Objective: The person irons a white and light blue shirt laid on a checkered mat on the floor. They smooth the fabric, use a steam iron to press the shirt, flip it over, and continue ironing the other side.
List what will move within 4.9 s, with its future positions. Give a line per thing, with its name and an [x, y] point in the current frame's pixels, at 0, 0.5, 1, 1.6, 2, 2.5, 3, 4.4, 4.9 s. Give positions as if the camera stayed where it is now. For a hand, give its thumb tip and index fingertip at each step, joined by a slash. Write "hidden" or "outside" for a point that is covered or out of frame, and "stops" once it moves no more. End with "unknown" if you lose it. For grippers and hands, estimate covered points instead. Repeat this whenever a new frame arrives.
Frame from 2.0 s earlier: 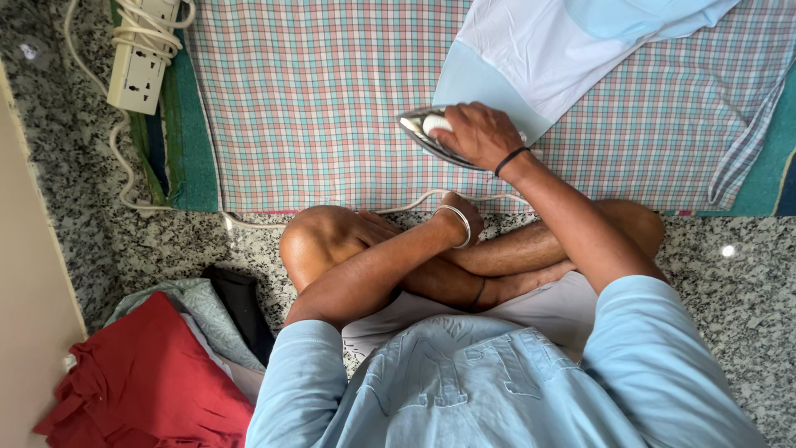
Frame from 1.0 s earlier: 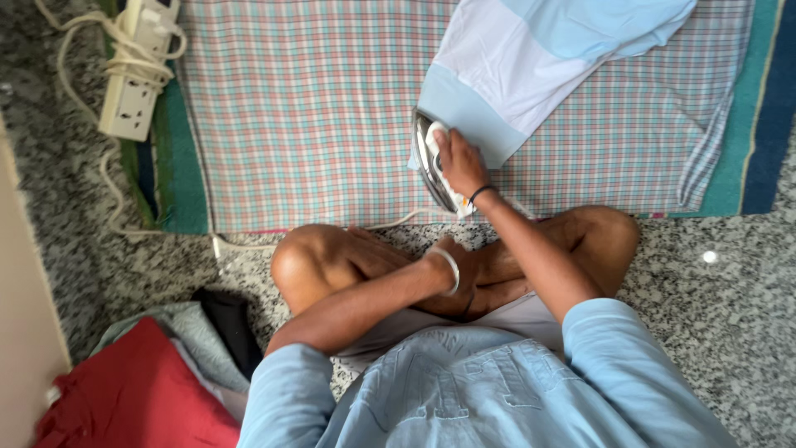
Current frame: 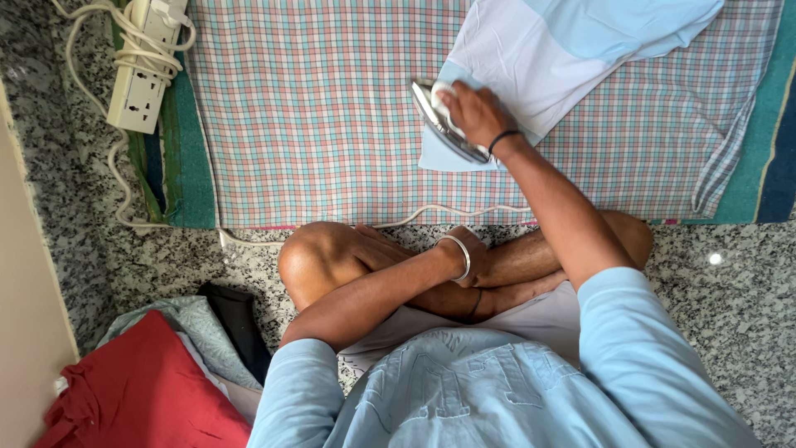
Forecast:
white and chrome steam iron: [448, 121] [476, 129] [509, 157] [439, 91] [428, 78] [426, 93] [427, 109] [431, 86] [484, 141]
white iron power cord: [410, 217] [410, 217] [410, 217] [410, 217] [410, 217] [410, 217] [410, 217] [382, 186] [423, 149]
left hand: [468, 283]/[470, 278] [468, 251]/[463, 239] [453, 250]/[448, 243] [461, 229]/[465, 210] [460, 230]/[452, 196] [454, 232]/[443, 211] [442, 227]/[448, 207] [421, 194]/[439, 178] [383, 138]/[353, 147]
right hand: [440, 91]/[451, 99] [468, 107]/[483, 113] [502, 133]/[510, 136] [429, 61]/[446, 74] [418, 46]/[434, 61] [412, 55]/[421, 66] [415, 73]/[428, 92] [414, 52]/[429, 65] [485, 106]/[490, 119]

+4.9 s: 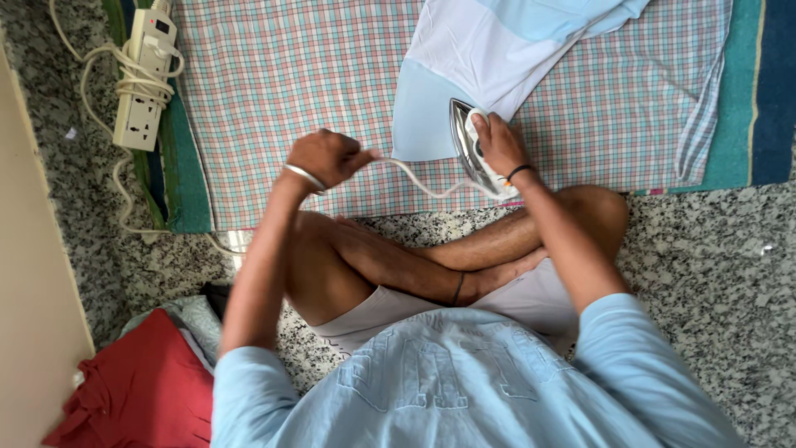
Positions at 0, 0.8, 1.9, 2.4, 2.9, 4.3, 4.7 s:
white and chrome steam iron: [479, 149] [453, 150] [408, 167] [514, 148] [342, 114] [222, 10] [222, 10]
white and light blue shirt: [504, 44] [504, 44] [504, 44] [504, 44] [504, 44] outside [499, 3]
white iron power cord: [392, 163] [360, 147] [353, 167] [404, 176] [307, 182] [259, 145] [259, 145]
left hand: [373, 157]/[347, 168] [329, 126]/[316, 144] [332, 149]/[322, 159] [372, 175]/[354, 171] [277, 167]/[260, 175] [401, 129]/[365, 91] [391, 118]/[377, 116]
right hand: [474, 115]/[484, 127] [444, 129]/[448, 135] [396, 147]/[399, 145] [520, 115]/[521, 130] [329, 107]/[352, 105] outside outside

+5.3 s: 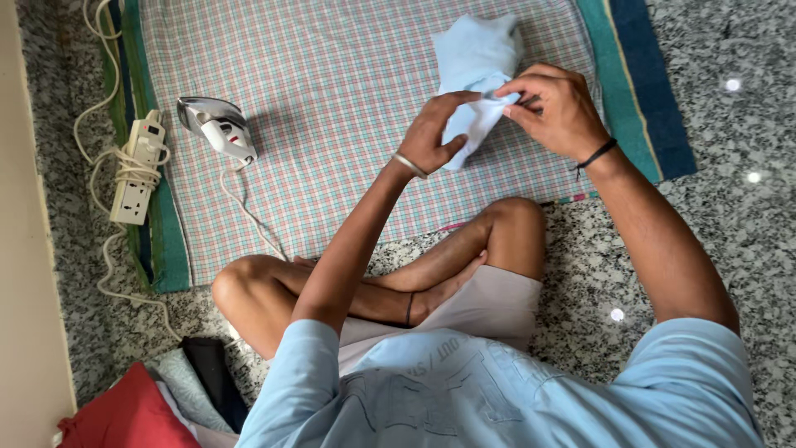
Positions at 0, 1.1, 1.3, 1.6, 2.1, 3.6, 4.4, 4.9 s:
white and light blue shirt: [476, 81] outside [447, 0] [415, 81] [404, 78] [424, 63] [443, 48] [448, 18]
left hand: [464, 141]/[473, 101] outside [359, 61]/[355, 57] [353, 163]/[358, 162] [328, 133]/[327, 137] [349, 52]/[341, 49] [361, 41]/[364, 41] [310, 33]/[309, 26]

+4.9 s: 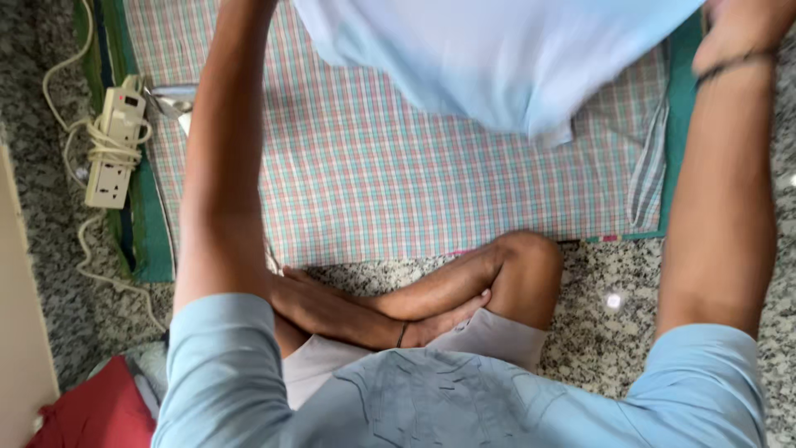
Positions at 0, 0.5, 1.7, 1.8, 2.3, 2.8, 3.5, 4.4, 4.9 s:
white and light blue shirt: [498, 52] [609, 60] [442, 85] [444, 88] [430, 113] [431, 119] [457, 98] [465, 117] [456, 122]
left hand: [317, 31]/[316, 22] [342, 43]/[335, 27] [371, 128]/[356, 121] [370, 132]/[352, 125] [329, 162]/[327, 162] [334, 163]/[336, 146] [406, 219]/[414, 203] [402, 222]/[415, 208] [361, 165]/[355, 160]
right hand: [774, 21]/[768, 18] [690, 118]/[745, 97] [416, 201]/[411, 196] [414, 204]/[406, 200] [399, 231]/[388, 227] [490, 172]/[499, 174] [536, 87]/[538, 92] [543, 134]/[585, 92] [493, 151]/[489, 136]

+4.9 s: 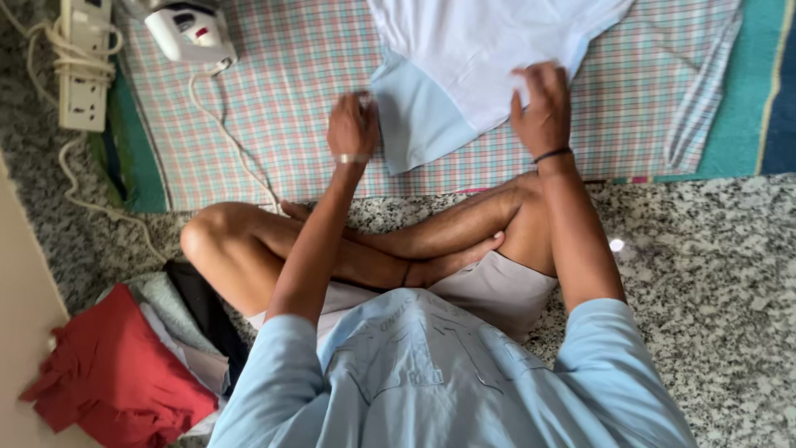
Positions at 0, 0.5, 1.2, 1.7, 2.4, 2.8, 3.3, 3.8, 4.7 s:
white and light blue shirt: [479, 60] [482, 50] [484, 55] [489, 56] [489, 29] [485, 34] [485, 34] [453, 45] [453, 45]
left hand: [372, 104]/[365, 98] [372, 72]/[361, 69] [465, 138]/[471, 103] [432, 103]/[424, 59] [418, 102]/[396, 63] [381, 72]/[371, 77] [391, 63]/[378, 56] [433, 97]/[444, 64] [318, 150]/[302, 147]
right hand: [517, 95]/[515, 76] [425, 166]/[426, 167] [488, 135]/[479, 132] [489, 138]/[484, 136] [483, 141]/[484, 144] [441, 159]/[441, 145] [412, 185]/[402, 164] [417, 187]/[405, 165] [366, 149]/[359, 133]

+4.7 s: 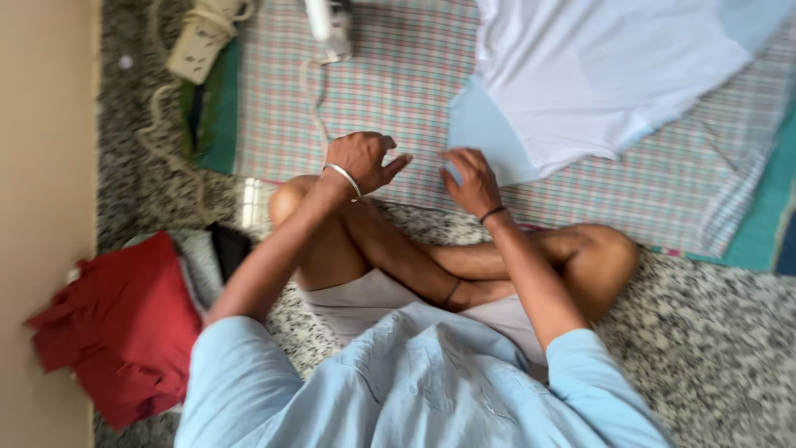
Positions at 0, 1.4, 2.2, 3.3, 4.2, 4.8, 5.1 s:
white and chrome steam iron: [328, 25] [514, 178] [498, 148] [486, 120] [494, 170] [472, 148] [471, 139]
left hand: [404, 157]/[383, 150] [396, 108]/[382, 114] [407, 127]/[389, 137] [414, 136]/[389, 152] [408, 132]/[388, 142] stops
right hand: [441, 171]/[440, 154] [520, 155]/[528, 162] [502, 122]/[514, 136] [486, 89]/[497, 92] [496, 144]/[505, 156] [476, 121]/[482, 138] [472, 104]/[479, 124]

